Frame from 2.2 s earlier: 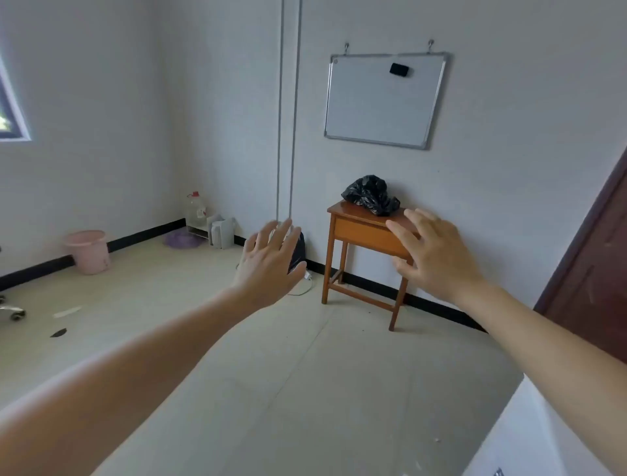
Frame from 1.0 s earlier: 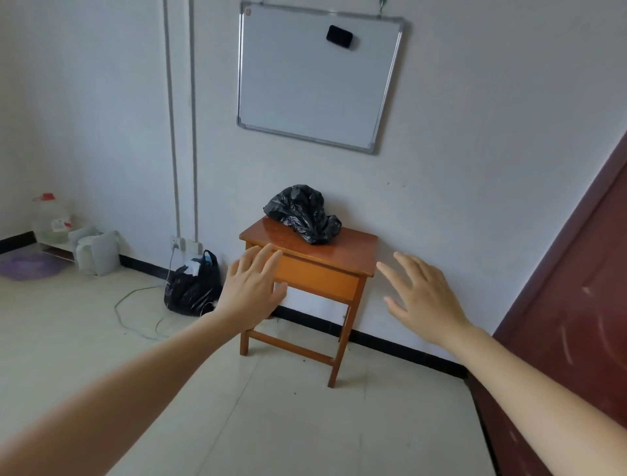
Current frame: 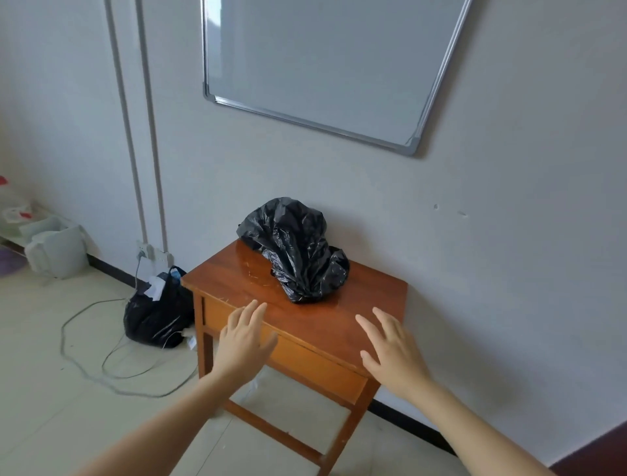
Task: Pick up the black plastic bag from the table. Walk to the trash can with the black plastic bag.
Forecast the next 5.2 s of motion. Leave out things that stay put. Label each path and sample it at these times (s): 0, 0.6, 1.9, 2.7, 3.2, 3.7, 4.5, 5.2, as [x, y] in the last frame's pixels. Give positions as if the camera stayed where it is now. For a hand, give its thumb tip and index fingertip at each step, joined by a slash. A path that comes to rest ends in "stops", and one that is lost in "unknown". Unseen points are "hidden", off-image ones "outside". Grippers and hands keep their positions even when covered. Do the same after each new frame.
black plastic bag: [294, 249] [294, 249] [276, 250] [280, 279] [120, 450] outside outside outside
left hand: [277, 326]/[265, 297] [312, 264]/[290, 254] [290, 255]/[282, 248] [269, 273]/[254, 273] [60, 458]/[24, 458] outside unknown
right hand: [361, 347]/[359, 309] [340, 263]/[337, 248] [301, 277]/[300, 262] [304, 270]/[296, 262] [147, 370]/[135, 355] outside outside outside

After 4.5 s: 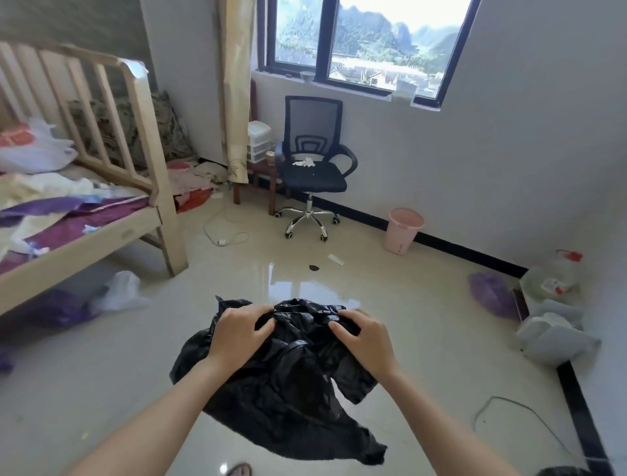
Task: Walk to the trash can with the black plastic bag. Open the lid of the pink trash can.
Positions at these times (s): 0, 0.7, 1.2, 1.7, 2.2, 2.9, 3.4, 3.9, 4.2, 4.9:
black plastic bag: [284, 373] [349, 228] [394, 192] [406, 171] [432, 172] [409, 201] [399, 236] [400, 229] stops
left hand: [273, 319]/[270, 308] [357, 217]/[356, 215] [389, 189]/[388, 190] [406, 174]/[407, 175] [420, 178]/[420, 178] [403, 205]/[403, 205] [395, 243]/[396, 239] [395, 230]/[397, 222] stops
right hand: [330, 321]/[336, 310] [389, 235]/[393, 232] [414, 199]/[417, 198] [427, 181]/[430, 182] [442, 177]/[442, 179] [420, 207]/[420, 210] [409, 243]/[410, 242] [409, 227]/[408, 223] [405, 227]/[405, 222] [410, 215]/[409, 214]

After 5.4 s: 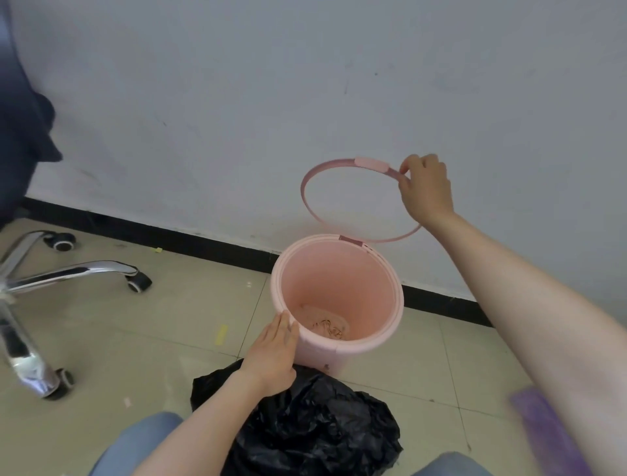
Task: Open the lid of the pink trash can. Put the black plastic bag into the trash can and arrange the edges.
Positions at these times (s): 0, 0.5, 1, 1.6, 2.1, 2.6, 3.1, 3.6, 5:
black plastic bag: [306, 424] [306, 424] [306, 424] [306, 424] [290, 438] [296, 443] [292, 428] [288, 407] [399, 351]
pink trash can lid ring: [362, 200] [360, 182] [355, 184] stops
left hand: [291, 356]/[295, 311] [291, 358]/[296, 313] [294, 351]/[298, 307] [256, 410]/[239, 378] [248, 420]/[213, 395] [252, 434]/[232, 419] [242, 403]/[243, 400] [200, 362]/[197, 352] [370, 289]/[342, 261]
right hand: [406, 175]/[407, 168] [393, 200]/[411, 173] [372, 253]/[377, 222] [295, 417]/[299, 410] [294, 421]/[294, 391] [287, 437]/[302, 400] [309, 396]/[315, 375] [310, 356]/[324, 325] [377, 311]/[370, 282]

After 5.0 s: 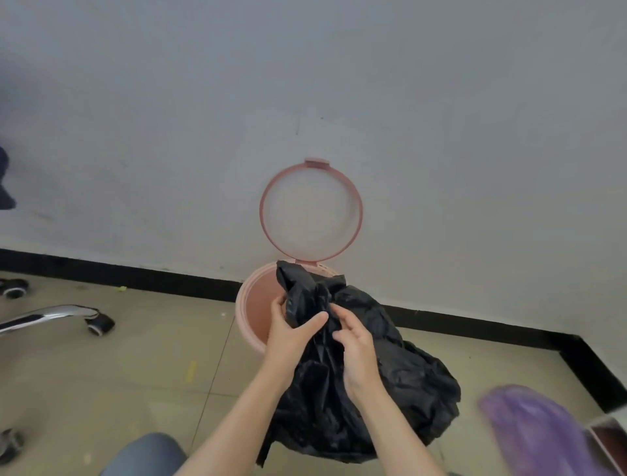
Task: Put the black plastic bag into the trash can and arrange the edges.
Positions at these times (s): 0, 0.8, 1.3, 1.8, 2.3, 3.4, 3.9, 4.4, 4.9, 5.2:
black plastic bag: [338, 368] [307, 375] [323, 379] [334, 384] [326, 353] [309, 323] [309, 324] [309, 316] [301, 316] [309, 316]
left hand: [325, 312]/[299, 289] [301, 287]/[296, 274] [293, 349]/[294, 302] [268, 336]/[290, 309] [297, 323]/[284, 297] [243, 315]/[238, 301] [294, 359]/[302, 326] [230, 323]/[251, 317] [227, 352]/[248, 322] [295, 353]/[294, 318]
right hand: [334, 332]/[323, 306] [297, 339]/[317, 287] [307, 337]/[301, 300] [302, 371]/[310, 317] [318, 321]/[309, 306] [341, 310]/[337, 297] [350, 391]/[336, 340] [358, 326]/[357, 324] [348, 379]/[336, 358] [342, 354]/[340, 355]

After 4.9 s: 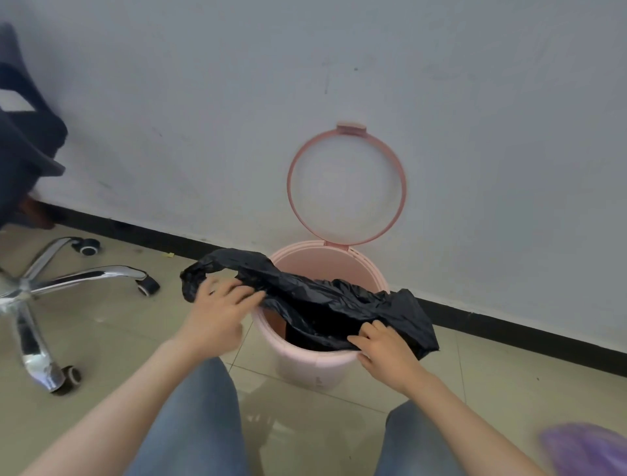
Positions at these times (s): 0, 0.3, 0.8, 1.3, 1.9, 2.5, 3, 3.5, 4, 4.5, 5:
black plastic bag: [313, 306] [322, 307] [310, 322] [314, 328] [322, 327] [321, 319] [321, 307] stops
left hand: [228, 334]/[254, 305] [302, 346]/[308, 306] [280, 370]/[273, 361] [288, 379]/[285, 337] [291, 361]/[291, 327] [264, 286]/[260, 262] [282, 297]/[289, 277] [285, 281]/[270, 247] [270, 290]/[261, 275] [288, 352]/[250, 313] [275, 306]/[261, 295]
right hand: [363, 384]/[352, 358] [358, 355]/[354, 356] [370, 349]/[359, 348] [354, 375]/[349, 372] [357, 335]/[353, 308] [359, 317]/[365, 290] [366, 307]/[364, 305] [352, 299]/[369, 270] [357, 299]/[364, 304] [354, 352]/[347, 340] [362, 299]/[365, 305]

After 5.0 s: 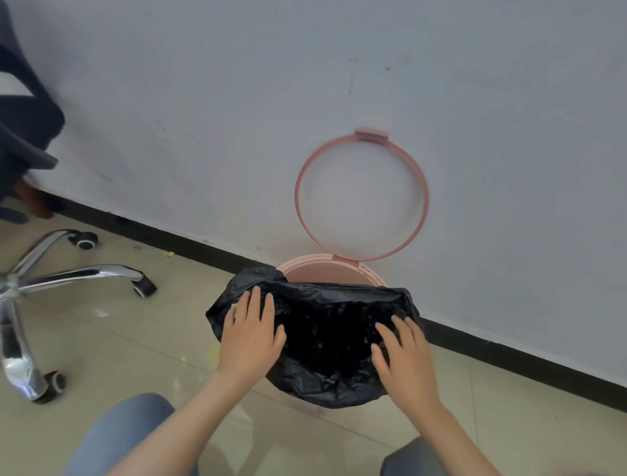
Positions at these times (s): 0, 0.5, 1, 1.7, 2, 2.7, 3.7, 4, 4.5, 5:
black plastic bag: [328, 336] [327, 338] [321, 360] [322, 382] [325, 374] stops
left hand: [278, 332]/[263, 316] [290, 285]/[285, 259] [277, 294]/[274, 275] [272, 314]/[277, 308] [269, 286]/[271, 287] [283, 286]/[283, 294] [286, 326]/[276, 302] [285, 329]/[281, 291] [293, 374]/[290, 344] [283, 344]/[286, 305]
right hand: [376, 333]/[378, 336] [367, 303]/[383, 276] [363, 316]/[377, 285] [372, 311]/[371, 308] [381, 296]/[380, 296] [349, 307]/[361, 285] [353, 357]/[351, 327] [342, 330]/[321, 309] [360, 410]/[369, 389] [331, 345]/[319, 318]

